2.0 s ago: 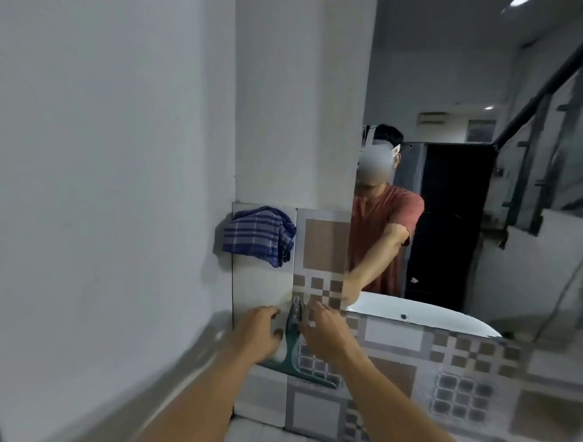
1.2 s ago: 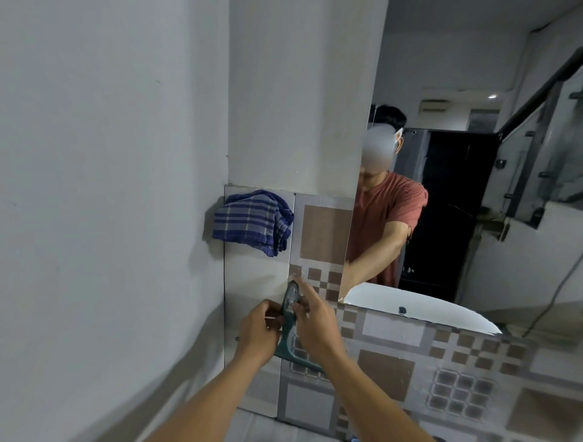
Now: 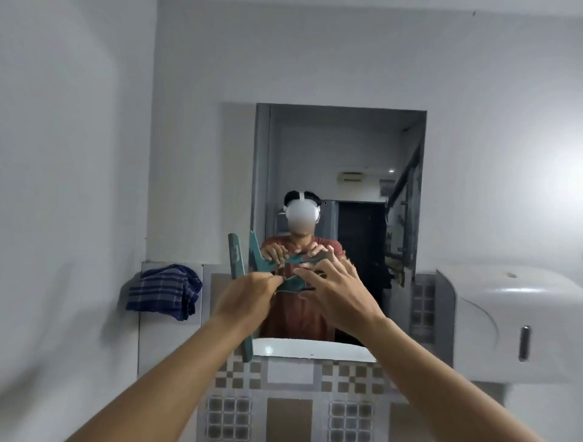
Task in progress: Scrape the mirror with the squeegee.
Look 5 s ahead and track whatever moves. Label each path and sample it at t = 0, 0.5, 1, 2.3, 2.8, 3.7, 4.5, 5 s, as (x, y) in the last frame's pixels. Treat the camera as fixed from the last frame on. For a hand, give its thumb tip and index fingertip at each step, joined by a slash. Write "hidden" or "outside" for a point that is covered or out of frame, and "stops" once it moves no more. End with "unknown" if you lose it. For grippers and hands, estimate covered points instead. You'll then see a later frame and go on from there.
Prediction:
teal squeegee: (271, 286) (275, 189) (278, 161) (375, 154) (387, 163) (381, 191) (322, 217) (301, 216)
left hand: (270, 287)/(284, 278) (286, 289)/(286, 272) (287, 281)/(291, 238) (286, 281)/(290, 239) (285, 284)/(289, 241) (279, 297)/(283, 253) (276, 301)/(274, 259) (276, 300)/(271, 261)
right hand: (301, 294)/(301, 268) (305, 199)/(310, 185) (312, 163)/(293, 147) (405, 176)/(401, 152) (407, 198)/(409, 173) (372, 232)/(387, 196) (296, 243)/(324, 225) (304, 261)/(308, 229)

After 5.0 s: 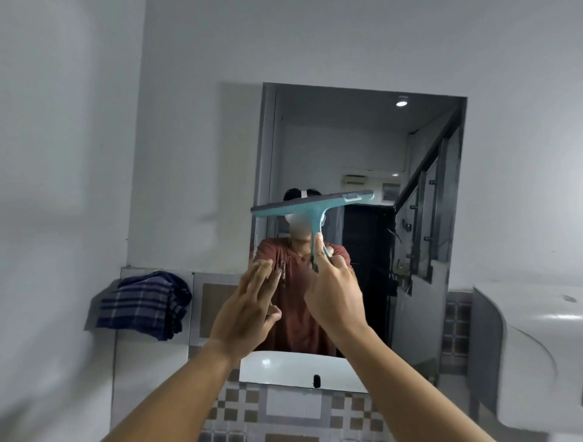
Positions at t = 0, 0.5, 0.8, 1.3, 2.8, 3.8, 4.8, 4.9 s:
teal squeegee: (315, 217) (352, 232) (376, 228) (426, 259) (311, 307) (404, 331) (380, 385) (373, 387)
left hand: (280, 317)/(275, 270) (278, 312)/(272, 268) (294, 257)/(286, 231) (295, 224)/(301, 186) (285, 213)/(294, 181) (286, 259)/(288, 229) (288, 270)/(285, 230) (288, 271)/(285, 230)
right hand: (315, 272)/(321, 233) (391, 261)/(371, 231) (420, 251)/(397, 221) (446, 307)/(441, 266) (344, 367)/(325, 314) (420, 382)/(423, 338) (344, 415)/(380, 391) (335, 407)/(371, 390)

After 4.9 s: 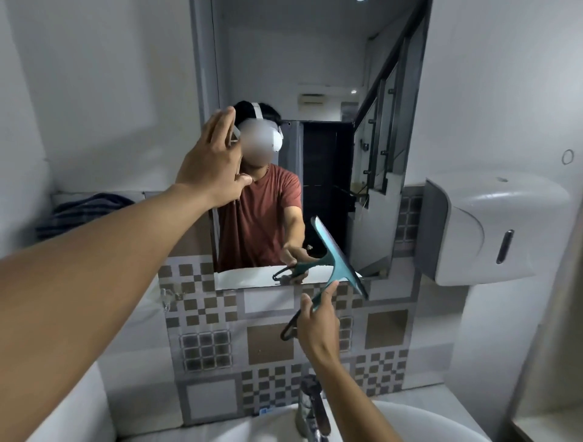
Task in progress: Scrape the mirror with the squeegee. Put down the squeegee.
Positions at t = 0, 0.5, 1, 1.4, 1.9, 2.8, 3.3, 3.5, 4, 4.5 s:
teal squeegee: (338, 274) (285, 274) (268, 284) (269, 295) (269, 303) (305, 337) (322, 341) (304, 363) (242, 366) (162, 361)
left hand: (250, 179)/(241, 135) (249, 177)/(243, 133) (249, 175)/(237, 143) (249, 187)/(246, 157) (250, 204)/(251, 162) (279, 276)/(288, 248) (335, 336)/(340, 327) (315, 342)/(318, 334) (239, 328)/(238, 290) (167, 330)/(161, 270)
right hand: (306, 294)/(337, 277) (249, 305)/(285, 280) (247, 330)/(275, 294) (266, 345)/(281, 305) (265, 350)/(282, 311) (310, 361)/(311, 356) (355, 362)/(353, 339) (359, 332)/(346, 312) (252, 291)/(249, 263) (181, 317)/(172, 262)

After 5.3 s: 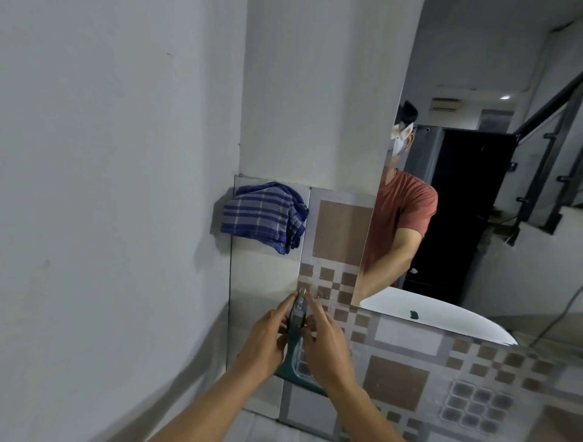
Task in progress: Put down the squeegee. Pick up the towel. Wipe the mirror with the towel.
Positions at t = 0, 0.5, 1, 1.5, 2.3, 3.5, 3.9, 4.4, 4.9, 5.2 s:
teal squeegee: (291, 352) (296, 337) (296, 337) (296, 337) (296, 337) hidden hidden hidden hidden hidden
blue plaid towel: (265, 216) (265, 216) (271, 217) (275, 216) (341, 215) (545, 13) (522, 19) (538, 49) outside (490, 20)
left hand: (293, 331)/(297, 291) (284, 260)/(275, 280) (255, 202)/(275, 179) (258, 194)/(262, 186) (340, 181)/(339, 161) outside outside (422, 125)/(417, 106) (459, 183)/(455, 123) (464, 180)/(457, 119)
right hand: (309, 330)/(306, 287) (317, 244)/(314, 220) (284, 205)/(279, 181) (288, 199)/(278, 192) (355, 188)/(361, 176) outside (559, 18)/outside (481, 26)/outside outside (440, 19)/outside

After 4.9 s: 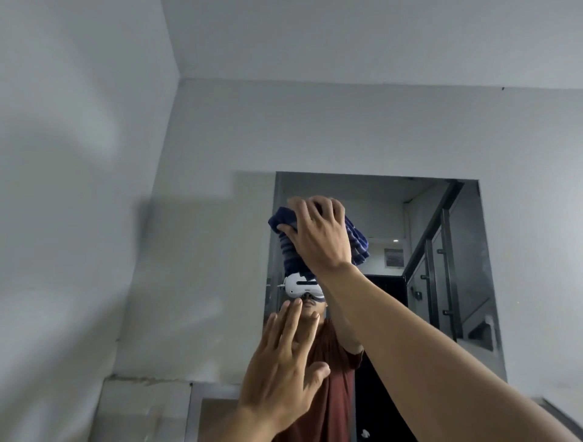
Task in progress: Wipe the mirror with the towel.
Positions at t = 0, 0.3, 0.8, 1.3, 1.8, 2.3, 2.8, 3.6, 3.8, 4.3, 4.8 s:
blue plaid towel: (318, 239) (307, 250) (320, 218) (382, 211) (450, 244) (417, 251) (337, 224) (370, 289) (409, 283) (458, 303) (388, 319)
left hand: (325, 366)/(310, 312) (327, 363)/(310, 310) (325, 358)/(311, 313) (319, 315)/(307, 274) (319, 312)/(307, 274) (321, 309)/(304, 277) (315, 329)/(307, 291) (312, 385)/(303, 337) (311, 383)/(302, 337) (311, 382)/(301, 338) outside/(299, 410)
right hand: (283, 226)/(297, 211) (279, 246)/(288, 224) (296, 214)/(305, 184) (362, 200)/(373, 178) (437, 228)/(457, 212) (402, 234)/(420, 215) (313, 218)/(321, 191) (349, 292)/(343, 262) (388, 278)/(388, 247) (446, 289)/(461, 267) (366, 307)/(379, 278)

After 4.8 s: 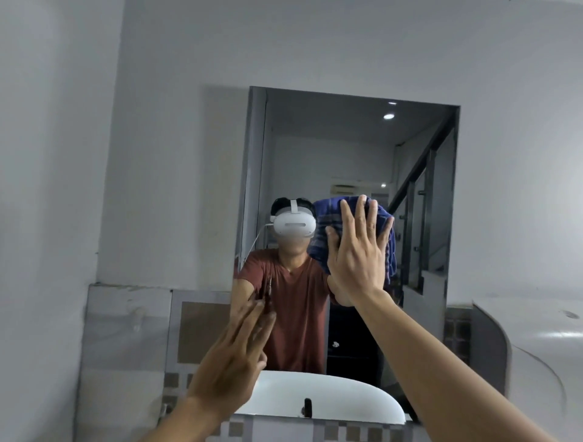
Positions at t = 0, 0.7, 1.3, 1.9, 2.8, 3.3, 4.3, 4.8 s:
blue plaid towel: (353, 239) (288, 257) (358, 261) (410, 276) (339, 305) (273, 340) (394, 352) (302, 338)
left hand: (263, 357)/(268, 311) (264, 368)/(264, 317) (247, 349)/(286, 301) (259, 358)/(288, 302) (273, 230)/(282, 194) (277, 231)/(284, 194) (276, 264)/(278, 228) (272, 259)/(277, 231)
right hand: (333, 228)/(348, 202) (272, 268)/(249, 246) (338, 258)/(346, 225) (391, 269)/(416, 241) (318, 293)/(339, 268) (251, 346)/(247, 311) (383, 345)/(404, 321) (281, 334)/(288, 304)

